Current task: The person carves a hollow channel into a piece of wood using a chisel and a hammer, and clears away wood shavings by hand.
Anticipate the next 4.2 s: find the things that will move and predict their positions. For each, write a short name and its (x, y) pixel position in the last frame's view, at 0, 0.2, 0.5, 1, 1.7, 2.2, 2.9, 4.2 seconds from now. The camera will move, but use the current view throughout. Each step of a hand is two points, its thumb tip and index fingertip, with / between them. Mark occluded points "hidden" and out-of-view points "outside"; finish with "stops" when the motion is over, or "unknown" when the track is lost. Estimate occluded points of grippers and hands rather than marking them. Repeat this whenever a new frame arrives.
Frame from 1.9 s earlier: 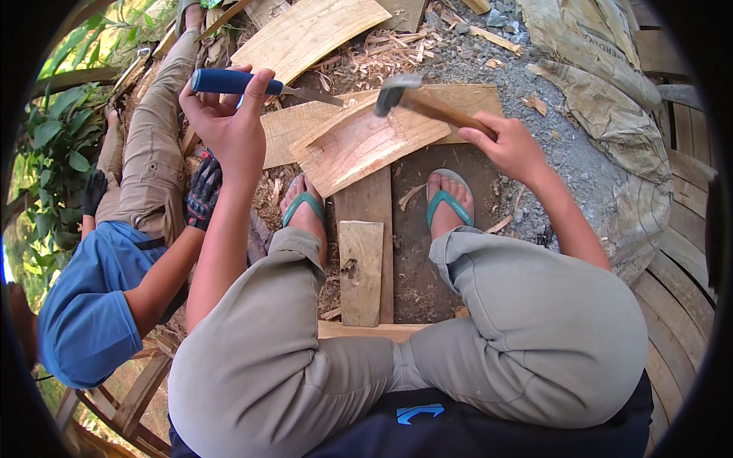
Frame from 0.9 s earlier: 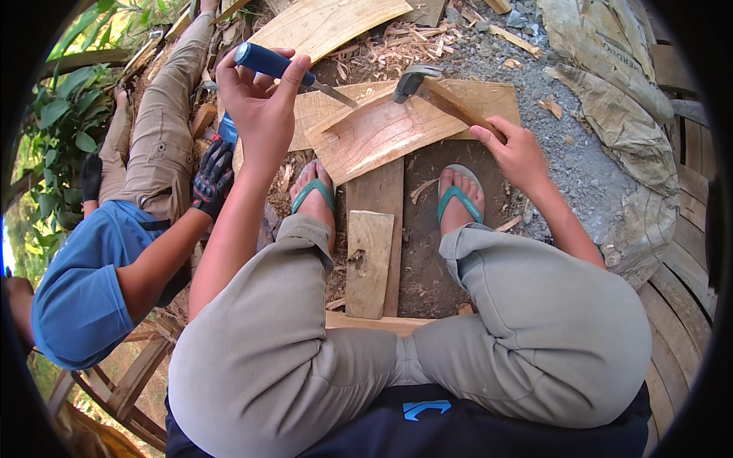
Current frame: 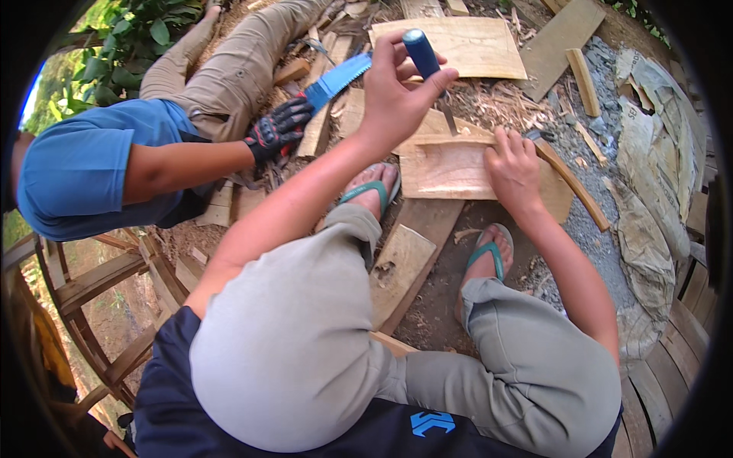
blue-handled chisel: (433, 78) (440, 77) (435, 77) (427, 77) (404, 78) (402, 72) (419, 78) (412, 73)
left hand: (452, 74)/(419, 41) (456, 72)/(425, 35) (446, 65)/(416, 28) (438, 64)/(409, 28) (401, 53)/(376, 31) (402, 48)/(377, 34) (422, 59)/(387, 34) (415, 51)/(378, 29)
right hand: (493, 157)/(497, 158) (491, 156)/(495, 152) (491, 154)/(491, 150) (494, 157)/(498, 154) (476, 151)/(478, 153) (524, 128)/(523, 124) (471, 148)/(476, 148) (519, 154)/(516, 152)

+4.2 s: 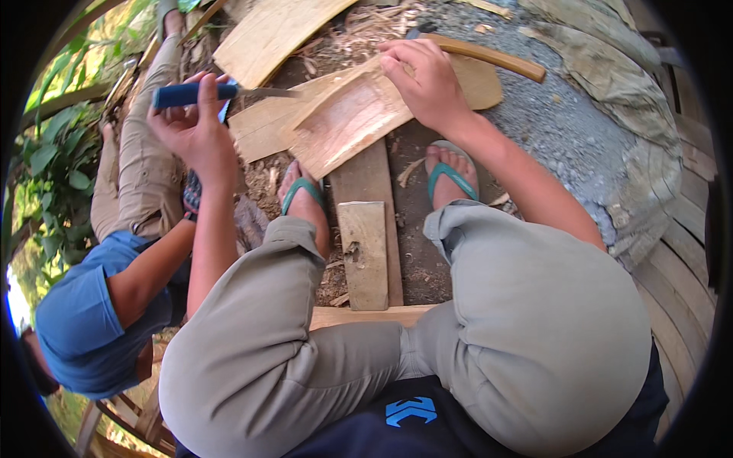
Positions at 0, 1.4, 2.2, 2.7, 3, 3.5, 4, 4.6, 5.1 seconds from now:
blue-handled chisel: (227, 92) (40, 116) (71, 147) (57, 153) (62, 142) (56, 154) (49, 157) (47, 168) (52, 168)
small bunch of dark nails: hidden (548, 194) (548, 194) (548, 194) (548, 199) (548, 198) (568, 211) (571, 226) hidden
right hand: (382, 68)/(382, 68) (537, 201)/(550, 193) (540, 204)/(555, 194) (538, 201)/(553, 191) (539, 201)/(551, 193) (542, 198)/(552, 191) (576, 195)/(571, 191) (584, 202)/(575, 209) (549, 196)/(551, 193)

